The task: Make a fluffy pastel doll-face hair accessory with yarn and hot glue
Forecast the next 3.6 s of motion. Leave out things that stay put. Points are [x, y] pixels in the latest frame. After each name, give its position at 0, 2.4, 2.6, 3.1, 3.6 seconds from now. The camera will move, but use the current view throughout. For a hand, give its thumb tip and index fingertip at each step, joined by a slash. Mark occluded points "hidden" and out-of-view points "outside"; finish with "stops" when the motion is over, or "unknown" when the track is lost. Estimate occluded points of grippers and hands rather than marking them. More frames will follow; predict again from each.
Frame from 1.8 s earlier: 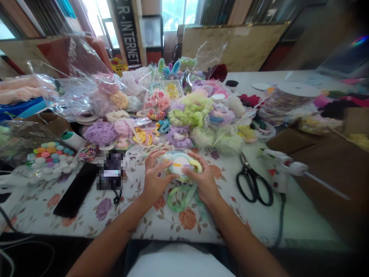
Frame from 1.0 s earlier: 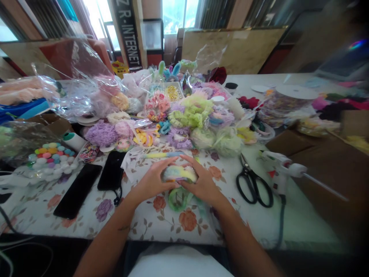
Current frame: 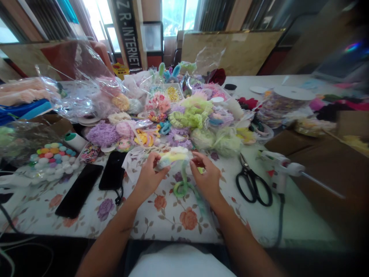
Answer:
pastel doll-face piece with fluffy yarn: [175, 157] [175, 165] stops
left hand: [169, 165]/[161, 162] [169, 168]/[175, 161] [174, 173]/[177, 163] [176, 176]/[174, 161] [178, 176]/[183, 168]
right hand: [191, 162]/[192, 153] [182, 171]/[172, 171] [181, 170]/[171, 168] [182, 169]/[172, 164] [182, 170]/[171, 162]

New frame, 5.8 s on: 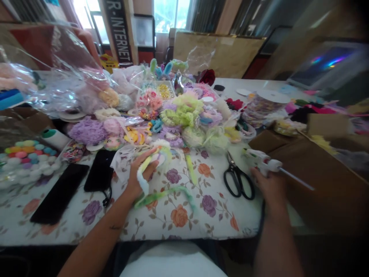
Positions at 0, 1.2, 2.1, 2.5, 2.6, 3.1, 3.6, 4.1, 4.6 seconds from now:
white hot glue gun: [263, 163] [180, 173] [181, 174] [185, 175] [181, 174] [181, 175] stops
right hand: [252, 169]/[262, 175] [170, 183]/[171, 189] [170, 183]/[172, 193] [173, 182]/[176, 194] [171, 184]/[175, 198] [172, 184]/[175, 196] [173, 184]/[174, 194] [173, 187]/[176, 199] [173, 188]/[176, 199]

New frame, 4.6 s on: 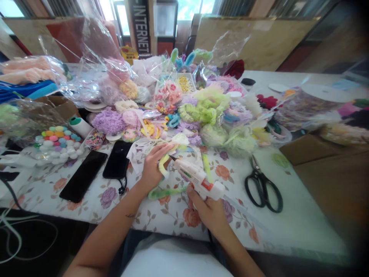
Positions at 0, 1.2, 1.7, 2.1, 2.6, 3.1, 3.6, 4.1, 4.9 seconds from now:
white hot glue gun: [199, 178] [207, 176] [206, 176] [207, 176] [206, 177] [207, 178] [217, 185] [309, 179] [304, 173]
left hand: [172, 157]/[175, 146] [172, 157]/[175, 145] [172, 157]/[175, 146] [172, 157]/[175, 146] [172, 157]/[174, 146] [172, 157]/[174, 146] [170, 154]/[166, 141] [171, 155]/[168, 143] [168, 157]/[174, 146]
right hand: [189, 188]/[191, 199] [195, 182]/[197, 195] [194, 182]/[196, 194] [196, 181]/[197, 195] [194, 184]/[197, 196] [195, 185]/[197, 199] [205, 187]/[203, 187] [293, 178]/[300, 186] [176, 177]/[181, 168]

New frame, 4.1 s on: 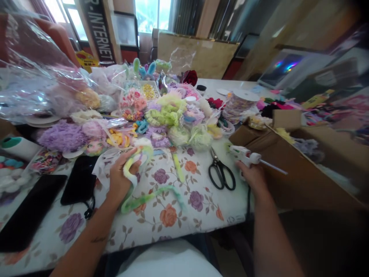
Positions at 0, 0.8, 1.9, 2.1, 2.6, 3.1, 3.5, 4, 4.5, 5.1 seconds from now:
pastel doll-face piece with fluffy yarn: [140, 155] [143, 154] [153, 160] [153, 160] [153, 162] [153, 163] [152, 167] [152, 171] stops
white hot glue gun: [245, 158] [237, 154] stops
left hand: [140, 161]/[136, 150] [137, 163]/[141, 152] [145, 167]/[150, 157] [148, 169]/[152, 158] [150, 171]/[151, 159] [151, 171]/[152, 160] [150, 172]/[150, 153] [151, 173]/[156, 160] [151, 174]/[157, 163] [152, 173]/[156, 165]
right hand: [237, 160]/[242, 165] [145, 182]/[150, 172] [152, 163]/[155, 167] [153, 161]/[158, 166] [155, 160]/[160, 165] [155, 161]/[158, 164] [156, 161]/[161, 163] [157, 162]/[161, 160] [159, 159]/[161, 161] [162, 156]/[163, 157]

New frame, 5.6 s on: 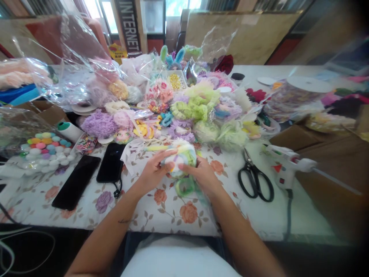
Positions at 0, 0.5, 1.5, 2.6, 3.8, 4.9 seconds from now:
right hand: [178, 165]/[179, 157] [180, 164]/[180, 159] [181, 161]/[181, 157] [186, 158]/[186, 152] [179, 162]/[181, 156] [179, 161]/[180, 156]

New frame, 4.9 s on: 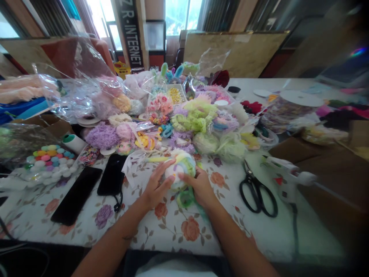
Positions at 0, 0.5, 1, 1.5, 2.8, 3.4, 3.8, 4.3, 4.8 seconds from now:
pastel doll-face piece with fluffy yarn: [180, 168] [181, 170] [184, 173] [184, 173] [188, 167] [188, 168] [188, 172] [188, 172] [191, 175]
left hand: [172, 177]/[175, 161] [169, 173]/[172, 159] [174, 176]/[178, 161] [177, 177]/[179, 163] [175, 178]/[171, 157] [182, 190]/[186, 172] [182, 189]/[189, 174] [175, 181]/[178, 167] [180, 189]/[187, 176]
right hand: [179, 174]/[180, 168] [180, 173]/[180, 164] [183, 173]/[182, 167] [183, 177]/[183, 169] [188, 171]/[187, 163] [182, 175]/[187, 166] [179, 180]/[182, 168] [181, 178]/[183, 169] [182, 179]/[184, 171]

